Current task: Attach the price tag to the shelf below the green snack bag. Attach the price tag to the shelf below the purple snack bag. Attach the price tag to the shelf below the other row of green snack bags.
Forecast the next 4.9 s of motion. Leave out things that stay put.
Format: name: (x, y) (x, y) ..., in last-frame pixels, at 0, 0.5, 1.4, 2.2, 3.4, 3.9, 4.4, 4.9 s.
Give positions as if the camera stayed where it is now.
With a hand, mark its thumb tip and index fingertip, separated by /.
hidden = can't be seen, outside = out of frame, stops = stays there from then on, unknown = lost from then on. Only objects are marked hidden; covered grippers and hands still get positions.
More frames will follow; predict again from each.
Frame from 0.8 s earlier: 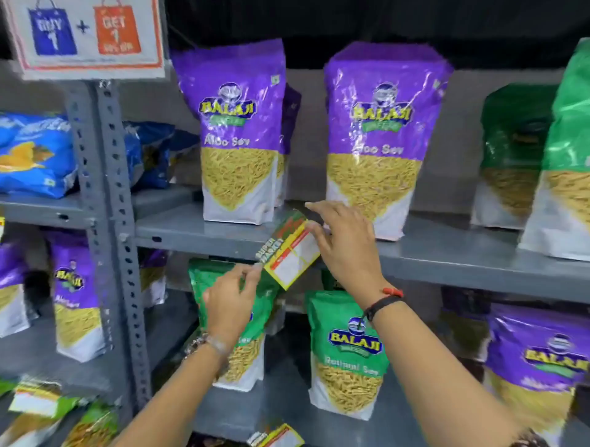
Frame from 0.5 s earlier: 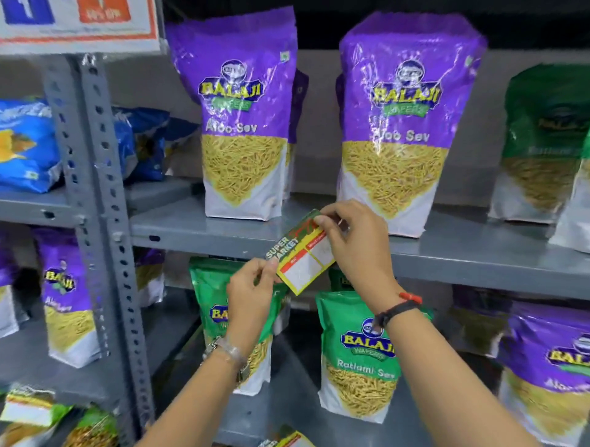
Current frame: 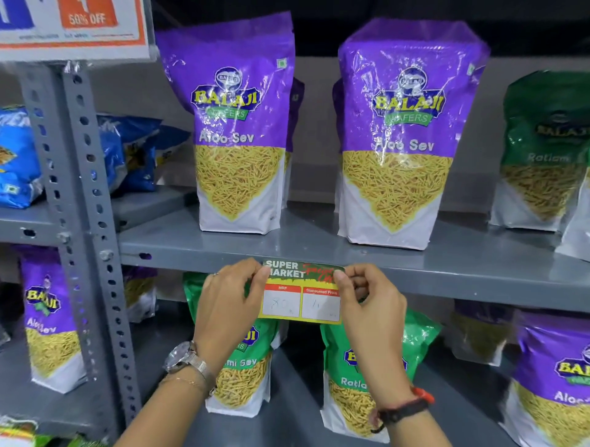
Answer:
left hand: (268, 266)/(257, 290) (277, 259)/(264, 243) outside outside outside outside outside outside
right hand: (335, 272)/(337, 281) (336, 271)/(345, 248) outside outside outside outside outside outside

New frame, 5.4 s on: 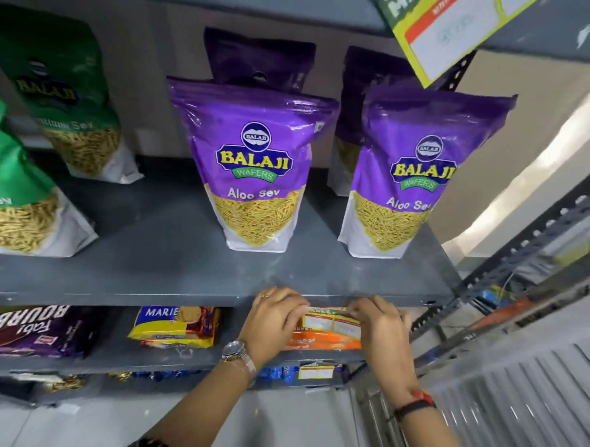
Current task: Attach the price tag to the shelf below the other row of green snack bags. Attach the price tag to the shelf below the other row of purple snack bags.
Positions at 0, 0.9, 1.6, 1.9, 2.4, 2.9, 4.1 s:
yellow supermarket price tag: (454, 28) (454, 28) (454, 28) (454, 28) outside (469, 26) (432, 36)
left hand: (306, 302)/(306, 308) (294, 294)/(298, 303) (298, 290)/(297, 282) (323, 236)/(315, 229) (413, 52)/(418, 68) (376, 10)/(372, 60) outside
right hand: (360, 322)/(346, 316) (355, 305)/(347, 304) (349, 309)/(350, 297) (420, 226)/(411, 205) outside outside outside

